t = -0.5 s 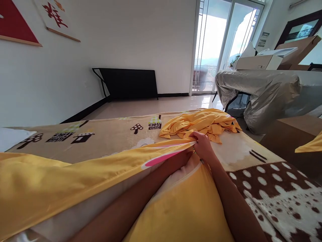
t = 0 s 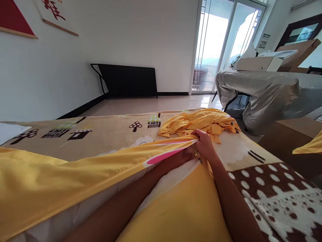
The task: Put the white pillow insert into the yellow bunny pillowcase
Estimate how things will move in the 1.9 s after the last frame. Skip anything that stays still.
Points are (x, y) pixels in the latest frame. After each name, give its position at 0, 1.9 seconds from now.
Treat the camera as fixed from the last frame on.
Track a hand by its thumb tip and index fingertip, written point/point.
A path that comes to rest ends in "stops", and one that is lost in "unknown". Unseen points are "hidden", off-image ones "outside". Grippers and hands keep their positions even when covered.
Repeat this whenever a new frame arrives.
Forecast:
left hand: (192, 153)/(195, 143) (191, 148)/(193, 149)

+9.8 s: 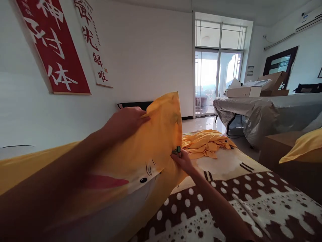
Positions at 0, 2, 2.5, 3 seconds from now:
yellow bunny pillowcase: (118, 165) (107, 161) (118, 171) (113, 169)
white pillow insert: (113, 212) (94, 197) (120, 206) (152, 179)
right hand: (171, 157)/(172, 157) (183, 164)/(184, 168) (162, 182)/(163, 179) (162, 193)/(163, 187)

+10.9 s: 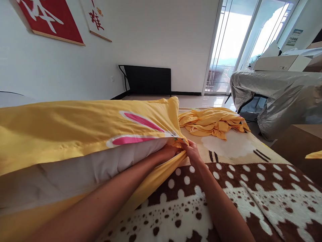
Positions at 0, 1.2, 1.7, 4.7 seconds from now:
yellow bunny pillowcase: (96, 131) (95, 135) (96, 135) (108, 140)
white pillow insert: (83, 171) (80, 177) (80, 175) hidden
left hand: (180, 151)/(184, 153) (177, 144)/(182, 147) (180, 150)/(185, 149) (81, 71)/(85, 77)
right hand: (181, 142)/(178, 144) (184, 152)/(182, 154) (185, 152)/(183, 153) unknown

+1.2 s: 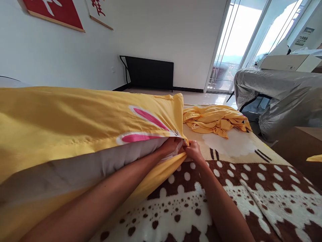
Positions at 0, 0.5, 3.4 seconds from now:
yellow bunny pillowcase: (98, 128) (99, 127) (113, 133)
left hand: (180, 141)/(185, 143) (183, 147)/(188, 146) (86, 58)/(89, 64)

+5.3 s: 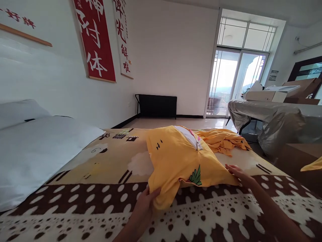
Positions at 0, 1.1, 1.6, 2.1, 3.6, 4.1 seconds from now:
yellow bunny pillowcase: (181, 158) hidden (170, 128) (176, 144) (165, 145) (165, 145)
white pillow insert: (187, 137) hidden hidden (180, 126) (177, 125) (176, 125)

